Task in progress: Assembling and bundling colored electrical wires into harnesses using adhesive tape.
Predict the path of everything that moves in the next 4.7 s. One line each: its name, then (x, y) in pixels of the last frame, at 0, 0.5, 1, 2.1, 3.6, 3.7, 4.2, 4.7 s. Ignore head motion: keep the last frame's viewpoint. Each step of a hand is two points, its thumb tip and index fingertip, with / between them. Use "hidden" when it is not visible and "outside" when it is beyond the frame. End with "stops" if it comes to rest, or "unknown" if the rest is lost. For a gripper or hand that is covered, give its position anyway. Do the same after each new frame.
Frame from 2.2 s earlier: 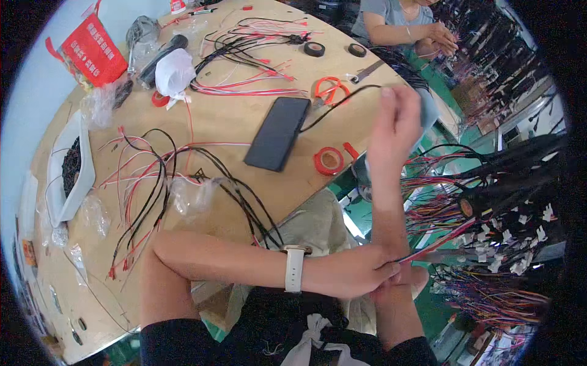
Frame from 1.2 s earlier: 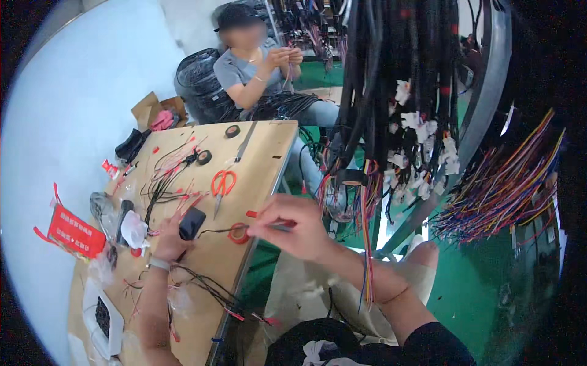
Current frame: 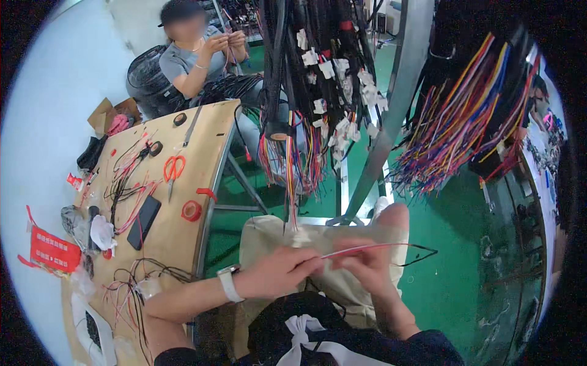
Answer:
black-sleeved cable with red and white wires: (404, 244) (318, 301) (370, 292) (322, 223) (322, 221) (322, 220) (328, 217) (338, 219)
multicolored wire harness bundle: (292, 181) (289, 182) (275, 185) (280, 198) (286, 203) stops
left hand: (319, 266)/(315, 268) (294, 174)/(289, 159) (272, 223)/(276, 231) (279, 245)/(291, 250) (286, 250)/(298, 251) stops
right hand: (354, 250)/(349, 239) (329, 297)/(324, 294) (318, 300)/(318, 300) (302, 230)/(304, 251) (298, 234)/(296, 219) (299, 232)/(296, 218) (295, 233)/(299, 212) (293, 233)/(303, 215)

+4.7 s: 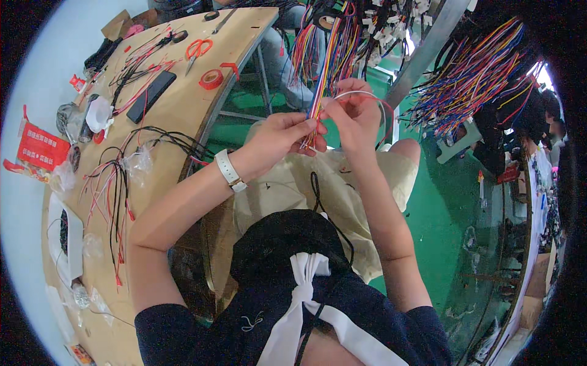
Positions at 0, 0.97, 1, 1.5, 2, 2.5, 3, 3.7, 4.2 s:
black-sleeved cable with red and white wires: (374, 97) (368, 109) (368, 109) (363, 133) (367, 127) (345, 110) (347, 114) stops
left hand: (313, 120)/(323, 132) (314, 121)/(324, 132) (314, 121)/(324, 131) (314, 121)/(323, 130) (314, 122)/(322, 132) (311, 121)/(321, 132) (314, 125)/(323, 136) (312, 133)/(325, 134) (316, 136)/(332, 129)
right hand: (326, 100)/(339, 86) (322, 113)/(330, 102) (322, 113)/(328, 103) (325, 113)/(332, 110) (320, 116)/(326, 113) (315, 118)/(315, 126) (318, 121)/(314, 122) (325, 117)/(318, 121) (327, 117)/(322, 116)

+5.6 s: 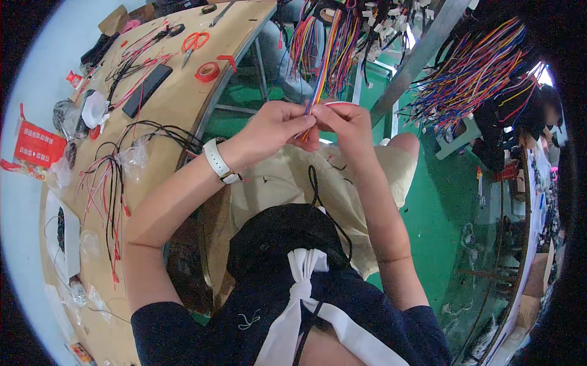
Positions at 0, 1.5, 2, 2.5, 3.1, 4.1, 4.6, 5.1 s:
right hand: (317, 109)/(311, 112) (321, 108)/(315, 108) (324, 106)/(317, 106) (322, 107)/(316, 106) (323, 109)/(319, 106) (314, 104)/(314, 96) stops

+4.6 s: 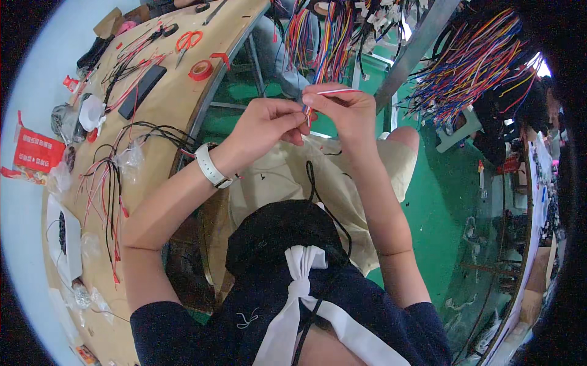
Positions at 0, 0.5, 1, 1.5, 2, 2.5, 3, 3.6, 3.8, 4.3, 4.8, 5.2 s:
right hand: (310, 99)/(309, 92) (305, 101)/(306, 93) (307, 97)/(307, 88) (307, 98)/(308, 90) (306, 98)/(307, 89) (311, 91)/(305, 87) (309, 93)/(305, 88) (310, 94)/(308, 84) (310, 94)/(308, 83) (310, 93)/(312, 77) (308, 97)/(309, 88) (308, 97)/(308, 88)

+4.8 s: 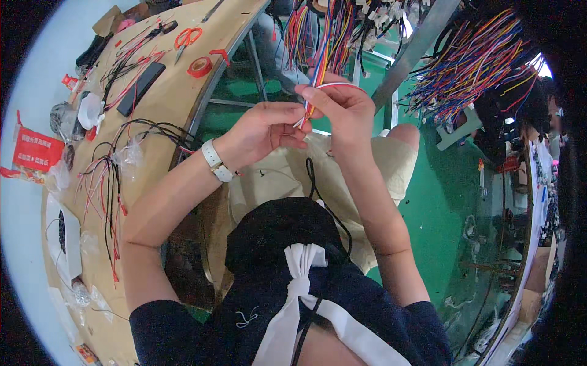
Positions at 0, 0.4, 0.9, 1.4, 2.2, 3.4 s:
black-sleeved cable with red and white wires: (349, 84) (344, 84) (341, 84) (343, 84) (322, 80) (318, 24)
multicolored wire harness bundle: (321, 60) (322, 61) (325, 63) (327, 62) (315, 56) (292, 52)
left hand: (297, 107)/(312, 115) (296, 108)/(315, 119) (299, 111)/(315, 114) (303, 109)/(317, 115) (294, 107)/(298, 127) (251, 116)/(252, 135)
right hand: (307, 94)/(308, 85) (308, 93)/(307, 84) (311, 92)/(309, 76) (315, 92)/(313, 77) (303, 89)/(297, 87) (301, 23)/(298, 34)

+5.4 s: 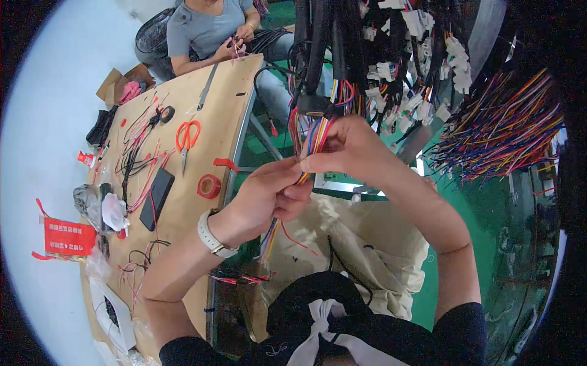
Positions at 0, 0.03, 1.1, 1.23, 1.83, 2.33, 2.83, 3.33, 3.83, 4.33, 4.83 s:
black-sleeved cable with red and white wires: (327, 128) (327, 129) (322, 149) (322, 151) (330, 145) (358, 149) (366, 145) (361, 138) (360, 132) (365, 134) (377, 141)
multicolored wire harness bundle: (306, 165) (306, 165) (308, 161) (310, 163) (309, 171) (311, 178) (316, 181) (314, 185) (319, 186) (314, 167) (322, 159)
left hand: (297, 161)/(307, 178) (297, 162)/(308, 179) (300, 172)/(314, 162) (300, 178)/(317, 166) (292, 186)/(315, 181) (294, 195)/(317, 191) (295, 204)/(316, 190) (301, 198)/(319, 186) (317, 170)/(342, 182) (309, 142)/(327, 176) (317, 155)/(341, 172)
right hand: (306, 163)/(307, 159) (307, 163)/(308, 159) (322, 127)/(317, 140) (325, 132)/(316, 141) (326, 159)/(310, 156) (324, 169)/(311, 160) (340, 158)/(319, 176) (331, 155)/(307, 154) (332, 157)/(310, 160) (327, 143)/(308, 139) (348, 144)/(332, 148)

